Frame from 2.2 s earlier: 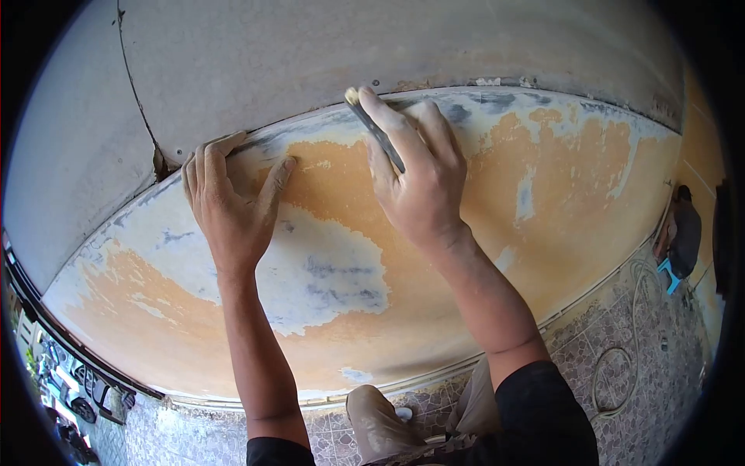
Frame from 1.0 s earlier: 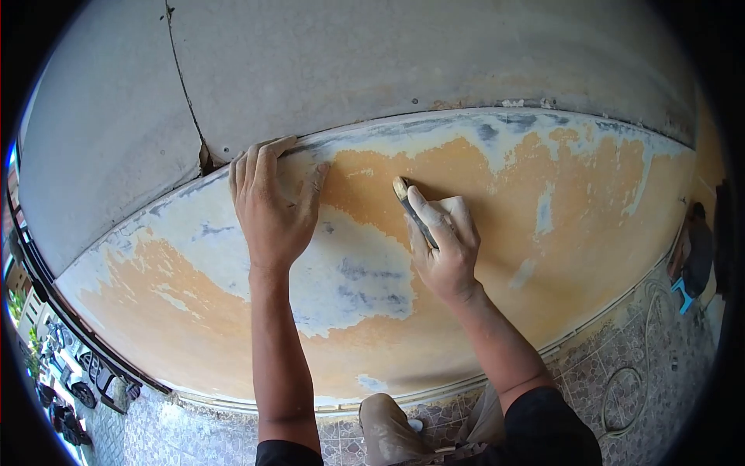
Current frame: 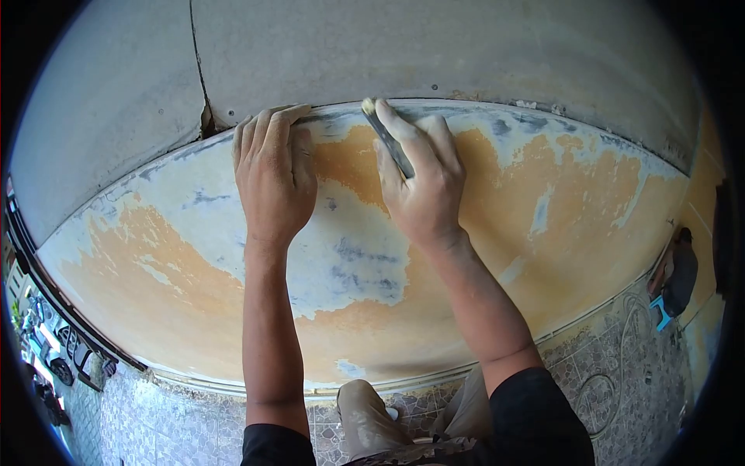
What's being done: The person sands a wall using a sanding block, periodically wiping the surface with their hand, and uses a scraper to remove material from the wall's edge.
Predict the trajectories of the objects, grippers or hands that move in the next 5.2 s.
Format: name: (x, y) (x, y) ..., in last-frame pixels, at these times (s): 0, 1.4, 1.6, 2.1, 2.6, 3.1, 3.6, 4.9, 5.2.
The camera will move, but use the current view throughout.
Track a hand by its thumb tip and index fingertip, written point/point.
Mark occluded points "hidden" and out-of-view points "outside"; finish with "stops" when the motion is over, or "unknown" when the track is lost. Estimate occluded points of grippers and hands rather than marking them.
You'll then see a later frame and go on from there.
dark gray sanding block: (389, 139) (343, 117) (382, 193) (369, 205) (352, 200) (339, 187) (316, 178) (334, 212) (287, 197)
left hand: (293, 133)/(301, 115) (292, 138)/(300, 111) (270, 138)/(272, 113) (265, 140)/(271, 115) (263, 142)/(268, 114) (231, 145)/(235, 124) (235, 144)/(237, 122) (238, 144)/(236, 124) (241, 147)/(240, 123)
right hand: (380, 141)/(378, 102) (340, 116)/(327, 78) (377, 190)/(367, 167) (367, 199)/(347, 178) (349, 189)/(324, 166) (343, 187)/(316, 163) (314, 178)/(285, 153) (341, 208)/(313, 191) (295, 203)/(271, 170)

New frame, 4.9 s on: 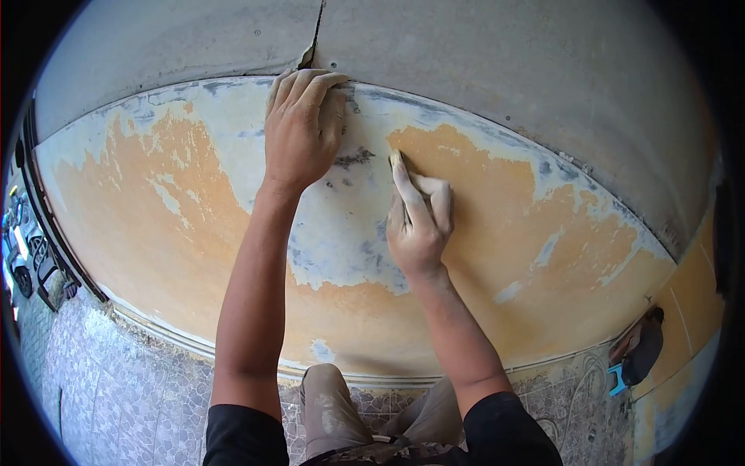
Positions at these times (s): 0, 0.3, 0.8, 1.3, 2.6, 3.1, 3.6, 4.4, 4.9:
dark gray sanding block: (402, 190) (372, 160) (401, 370) (389, 369) (380, 382) (513, 284) (537, 230) (558, 195) (539, 223)
left hand: (335, 96)/(340, 76) (336, 99)/(345, 77) (376, 108)/(369, 73) (536, 210)/(552, 172) (519, 234)/(542, 207) (495, 167)/(504, 122) (510, 162)/(510, 125) stops
right hand: (403, 189)/(395, 165) (373, 169)/(372, 130) (394, 365)/(398, 348) (384, 367)/(387, 351) (373, 380)/(378, 367) (512, 287)/(518, 259) (528, 225)/(550, 213) (547, 194)/(568, 181) (533, 214)/(558, 202)

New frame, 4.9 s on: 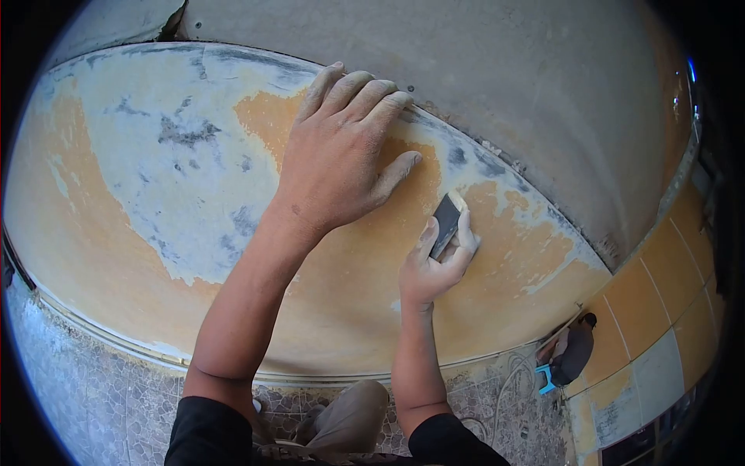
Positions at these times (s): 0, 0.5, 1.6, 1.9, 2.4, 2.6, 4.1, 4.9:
dark gray sanding block: (446, 226) (445, 231) (485, 182) (433, 232) (455, 219) (484, 185) (455, 215) (438, 232)
right hand: (439, 214)/(474, 201) (435, 224)/(466, 214) (472, 177)/(506, 163) (425, 226)/(455, 213) (446, 206)/(480, 191) (472, 180)/(508, 165) (445, 208)/(478, 193) (430, 221)/(464, 206)

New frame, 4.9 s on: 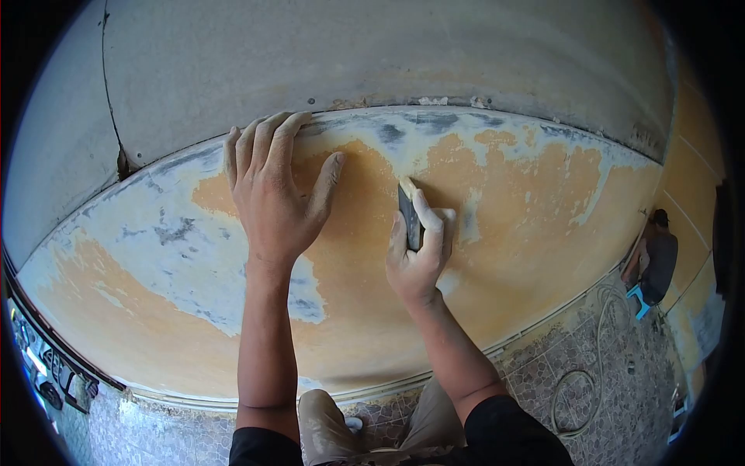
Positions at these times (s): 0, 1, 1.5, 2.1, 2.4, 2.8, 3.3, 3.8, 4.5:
dark gray sanding block: (410, 214) (448, 192) (487, 150) (489, 128) (475, 132) (469, 131) (456, 126) (433, 156) (430, 125)
right hand: (403, 206)/(419, 178) (438, 188)/(462, 162) (474, 149)/(500, 124) (471, 139)/(497, 114) (460, 138)/(484, 107) (455, 132)/(477, 100) (440, 133)/(466, 102) (425, 161)/(445, 129) (421, 130)/(436, 92)

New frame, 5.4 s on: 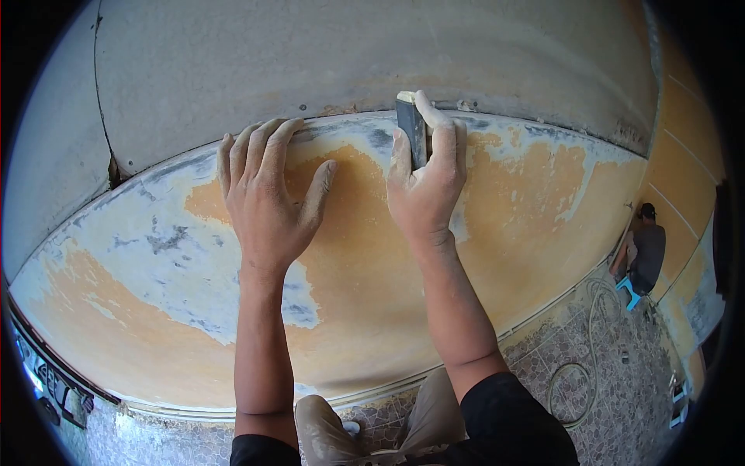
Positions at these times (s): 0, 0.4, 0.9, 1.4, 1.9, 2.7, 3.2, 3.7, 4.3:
dark gray sanding block: (411, 130) (415, 155) (410, 174) (391, 212) (399, 194) (407, 223) (401, 223) (389, 215) (381, 349)
right hand: (402, 133)/(419, 94) (408, 164)/(421, 128) (401, 175)/(418, 142) (384, 198)/(398, 168) (391, 195)/(406, 164) (403, 211)/(418, 184) (395, 221)/(410, 193) (381, 214)/(392, 186) (377, 348)/(381, 328)

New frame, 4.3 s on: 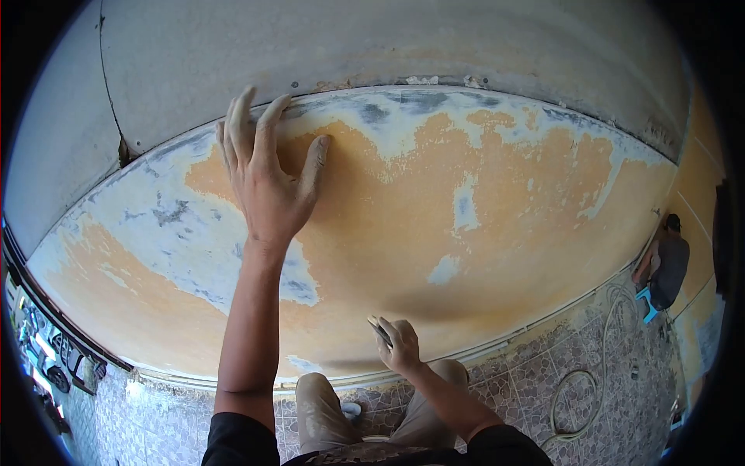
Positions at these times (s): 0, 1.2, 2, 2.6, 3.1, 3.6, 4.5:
dark gray sanding block: (381, 333) (401, 345) stops
left hand: (324, 141)/(297, 97) (347, 235)/(342, 176) (357, 193)/(345, 119) (223, 147)/(177, 118) (274, 172)/(220, 136) (300, 179)/(246, 135) (272, 188)/(228, 144)
right hand: (378, 333)/(382, 313) (396, 344)/(422, 317) stops

